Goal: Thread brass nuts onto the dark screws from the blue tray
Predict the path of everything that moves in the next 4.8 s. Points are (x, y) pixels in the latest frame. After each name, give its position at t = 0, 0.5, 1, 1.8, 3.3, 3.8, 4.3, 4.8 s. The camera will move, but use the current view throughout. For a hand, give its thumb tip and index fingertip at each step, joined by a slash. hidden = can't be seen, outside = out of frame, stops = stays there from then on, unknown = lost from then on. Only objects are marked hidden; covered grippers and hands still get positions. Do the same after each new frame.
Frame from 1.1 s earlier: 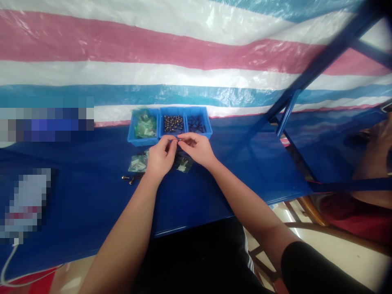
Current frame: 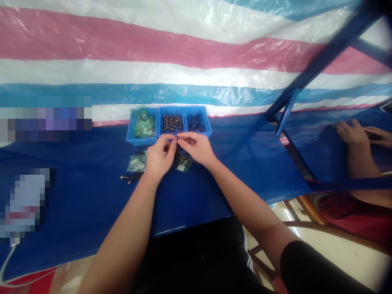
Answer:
right hand: (178, 142)/(176, 137) (179, 141)/(174, 137) (178, 142)/(174, 137) (177, 143)/(177, 139) (183, 151)/(180, 150) (184, 144)/(184, 144) (183, 141)/(182, 138) (182, 141)/(180, 138)

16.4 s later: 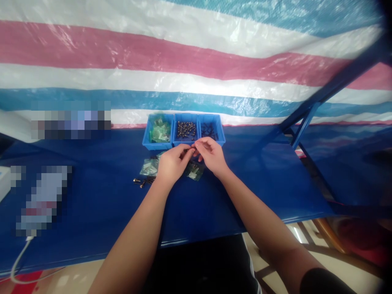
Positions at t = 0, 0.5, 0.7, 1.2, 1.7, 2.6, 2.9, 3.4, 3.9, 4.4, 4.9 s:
small brass nut: (195, 145) (194, 145) (194, 145) (195, 144) (206, 137) hidden hidden hidden hidden hidden hidden
right hand: (196, 143)/(196, 145) (194, 145)/(195, 146) (193, 147)/(197, 147) (196, 145)/(194, 145) (207, 137)/(206, 136) (200, 152)/(198, 153) (199, 152)/(199, 153) (198, 156)/(199, 154) (198, 156)/(198, 156) (193, 151)/(193, 152) (194, 149)/(197, 148)

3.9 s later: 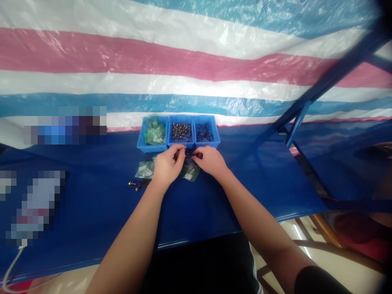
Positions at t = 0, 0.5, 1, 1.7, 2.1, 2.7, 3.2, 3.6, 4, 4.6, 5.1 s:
small brass nut: (192, 155) (189, 151) (187, 150) stops
right hand: (194, 157)/(193, 157) (188, 152)/(188, 153) (188, 150)/(192, 149) (188, 148)/(189, 147) stops

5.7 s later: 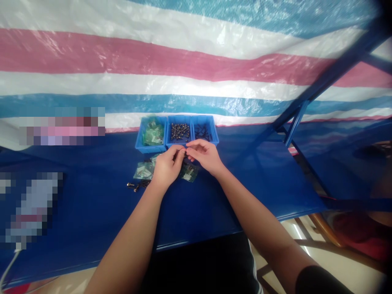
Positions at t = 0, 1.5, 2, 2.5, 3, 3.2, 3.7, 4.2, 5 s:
right hand: (186, 151)/(187, 147) (186, 150)/(187, 148) (185, 151)/(186, 148) (185, 152)/(186, 149) (186, 152)/(186, 149) (185, 152)/(186, 148) (185, 152)/(186, 148) (187, 152)/(187, 150) (190, 158)/(185, 153)

